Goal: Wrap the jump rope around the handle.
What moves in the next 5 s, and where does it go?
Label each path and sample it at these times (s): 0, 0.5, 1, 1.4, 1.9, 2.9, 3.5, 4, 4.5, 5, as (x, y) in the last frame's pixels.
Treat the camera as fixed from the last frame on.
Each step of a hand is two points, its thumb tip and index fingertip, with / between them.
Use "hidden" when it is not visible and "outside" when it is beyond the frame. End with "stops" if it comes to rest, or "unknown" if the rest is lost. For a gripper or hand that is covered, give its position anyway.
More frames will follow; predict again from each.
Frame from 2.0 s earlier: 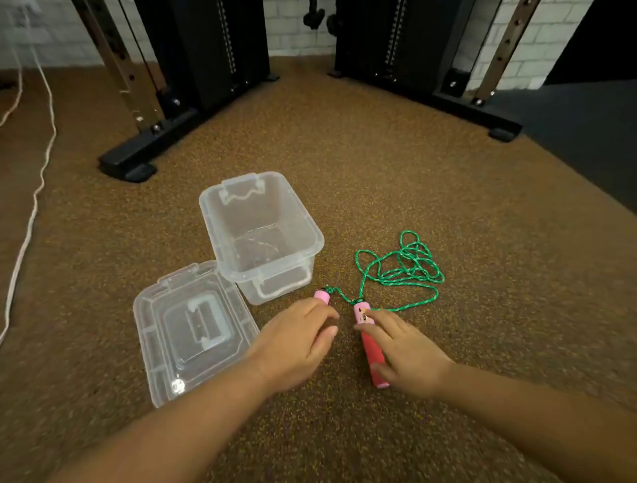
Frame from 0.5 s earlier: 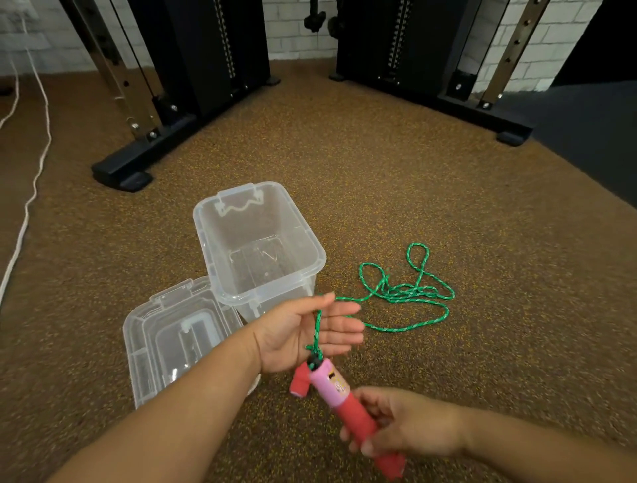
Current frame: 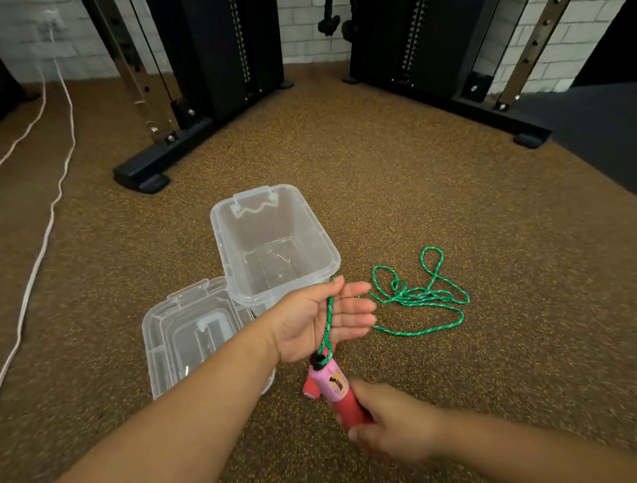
green jump rope with pink and red handles: (330, 373) (330, 375) (330, 365) (322, 332) (309, 354) (306, 359) (311, 361) (301, 357) (307, 357) (309, 321)
left hand: (342, 281)/(372, 295) (344, 281)/(371, 296) (355, 297)/(385, 317) (311, 259)/(347, 262) (339, 295)/(357, 333) (318, 275)/(299, 299) (336, 284)/(316, 306) (317, 276)/(299, 297) (321, 277)/(307, 298) (287, 244)/(335, 253)
right hand: (343, 430)/(330, 400) (346, 440)/(329, 409) (358, 327)/(334, 283) (336, 403)/(323, 401) (337, 319)/(348, 329) (364, 310)/(354, 312) (388, 300)/(378, 279) (344, 321)/(341, 322) (365, 332)/(362, 300) (332, 313)/(328, 332)

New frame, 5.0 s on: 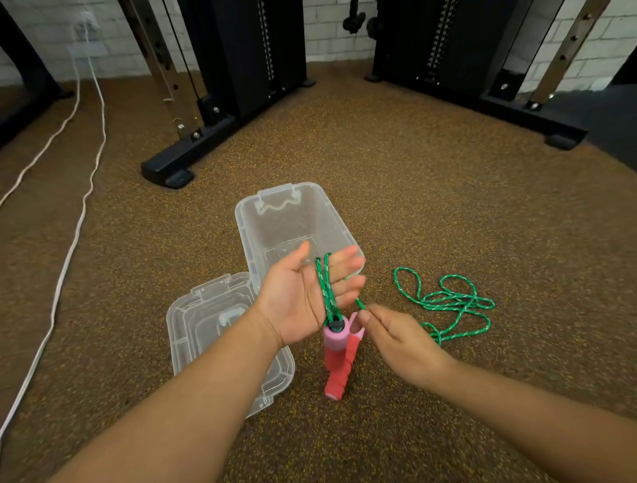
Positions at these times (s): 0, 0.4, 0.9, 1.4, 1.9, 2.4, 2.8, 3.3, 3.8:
green jump rope with pink and red handles: (336, 321) (341, 329) (342, 339) (338, 313) (333, 325) (334, 341) (330, 326) (328, 306) (321, 326)
left hand: (314, 242)/(364, 252) (314, 237)/(380, 283) (378, 299)/(406, 317) (317, 234)/(367, 253) (295, 227)/(366, 269) (317, 237)/(397, 333) (288, 223)/(393, 300) (255, 217)/(350, 252) (303, 231)/(375, 312)
right hand: (358, 314)/(352, 332) (356, 318)/(366, 328) (370, 278)/(377, 297) (355, 330)/(358, 353) (348, 326)/(344, 341) (352, 268)/(351, 275) (359, 305)/(353, 317) (345, 334)/(343, 354) (354, 258)/(353, 282)

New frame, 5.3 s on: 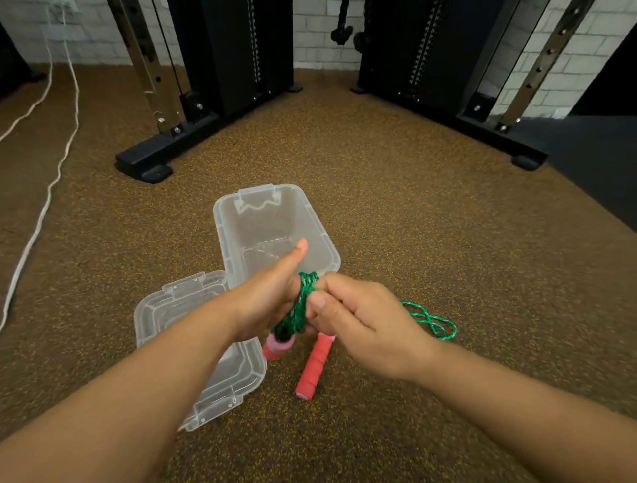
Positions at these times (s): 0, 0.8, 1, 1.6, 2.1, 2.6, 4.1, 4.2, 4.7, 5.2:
green jump rope with pink and red handles: (298, 318) (291, 301) (298, 296) (300, 316) (294, 311) (291, 300) (299, 318) (297, 322) (294, 290) (293, 283)
left hand: (309, 241)/(342, 307) (307, 240)/(334, 249) (287, 230)/(319, 246) (312, 235)/(350, 312) (321, 252)/(333, 277) (296, 228)/(291, 263) (332, 269)/(359, 306) (334, 281)/(360, 301) (309, 237)/(335, 243) (263, 206)/(319, 239)
right hand: (313, 295)/(309, 311) (320, 313)/(310, 327) (306, 328)/(298, 344) (318, 258)/(323, 271) (345, 270)/(331, 284) (328, 294)/(321, 311) (328, 249)/(333, 258) (334, 254)/(334, 267) (327, 304)/(321, 316) (287, 323)/(291, 334)

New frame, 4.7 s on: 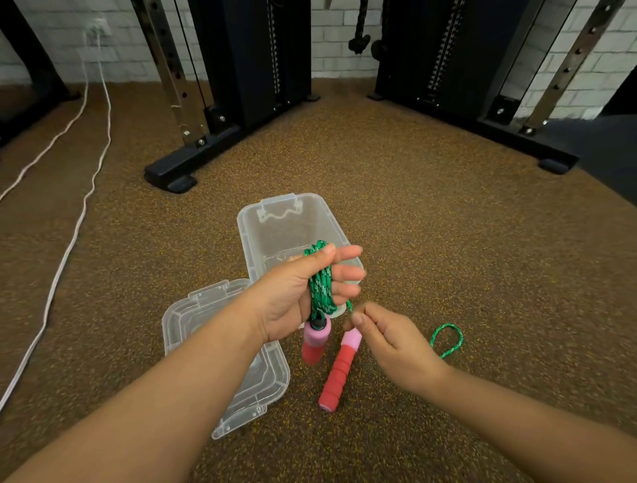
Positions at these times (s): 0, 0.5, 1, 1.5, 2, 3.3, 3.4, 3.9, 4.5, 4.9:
green jump rope with pink and red handles: (320, 302) (320, 295) (319, 290) (325, 322) (316, 325) (320, 315) (320, 314) (312, 306) (318, 286) (320, 298)
left hand: (336, 248)/(362, 254) (289, 218)/(344, 249) (255, 211)/(343, 254) (322, 238)/(362, 347) (345, 271)/(362, 319) (336, 244)/(332, 292) (334, 242)/(330, 290) (308, 222)/(325, 264) (268, 209)/(324, 241) (291, 220)/(358, 267)
right hand: (354, 316)/(346, 327) (317, 337)/(319, 346) (306, 378)/(330, 376) (343, 279)/(345, 286) (377, 268)/(356, 277) (350, 311)/(334, 280) (354, 316)/(335, 280) (362, 307)/(347, 333) (316, 325)/(313, 344) (340, 281)/(337, 303)

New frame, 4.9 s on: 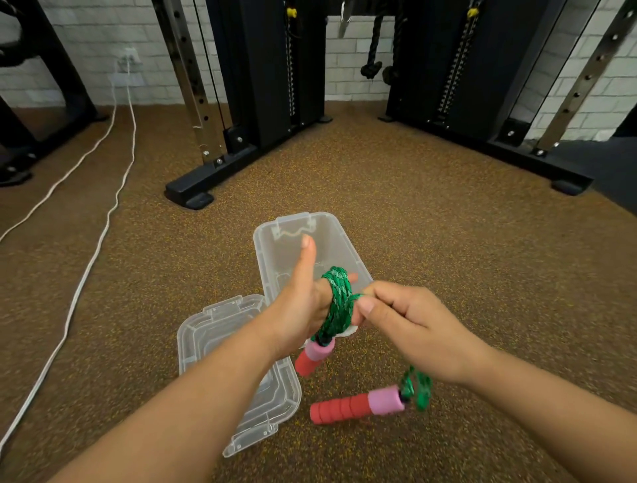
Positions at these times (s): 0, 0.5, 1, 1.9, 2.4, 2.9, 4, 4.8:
green jump rope with pink and red handles: (336, 317) (339, 331) (333, 329) (330, 313) (327, 314) (317, 299) (314, 298) (310, 296)
left hand: (310, 240)/(372, 286) (371, 289)/(380, 329) (345, 263)/(343, 295) (331, 245)/(332, 276) (324, 246)/(326, 275) (302, 239)/(316, 252) (303, 240)/(331, 249) (290, 239)/(319, 252)
right hand: (357, 301)/(354, 323) (372, 274)/(376, 299) (396, 338)/(365, 310) (396, 324)/(384, 319) (360, 306)/(345, 312) (363, 317)/(353, 339) (343, 330)/(340, 338) (336, 336)/(316, 342)

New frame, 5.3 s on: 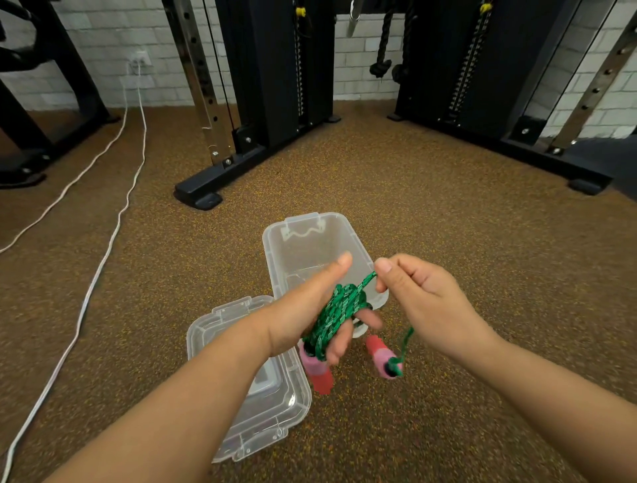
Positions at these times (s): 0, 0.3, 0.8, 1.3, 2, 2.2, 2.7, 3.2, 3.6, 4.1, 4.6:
green jump rope with pink and red handles: (335, 319) (347, 338) (321, 279) (324, 275) (374, 353) (363, 339) (366, 340) (365, 345) (366, 323) (357, 301) (336, 266)
left hand: (350, 254)/(380, 329) (371, 277)/(362, 315) (297, 204)/(323, 218) (337, 245)/(346, 250) (414, 304)/(369, 328) (383, 271)/(355, 301) (372, 326)/(382, 312) (361, 341)/(371, 332) (362, 302)/(368, 292) (347, 267)/(356, 260) (321, 238)/(329, 232)
right hand: (377, 262)/(377, 293) (385, 264)/(384, 294) (374, 299)/(363, 323) (331, 348)/(342, 355) (387, 268)/(355, 298) (377, 304)/(341, 306) (365, 333)/(358, 314) (367, 340)/(360, 328) (363, 320)/(362, 290) (345, 362)/(336, 343) (377, 276)/(373, 281)

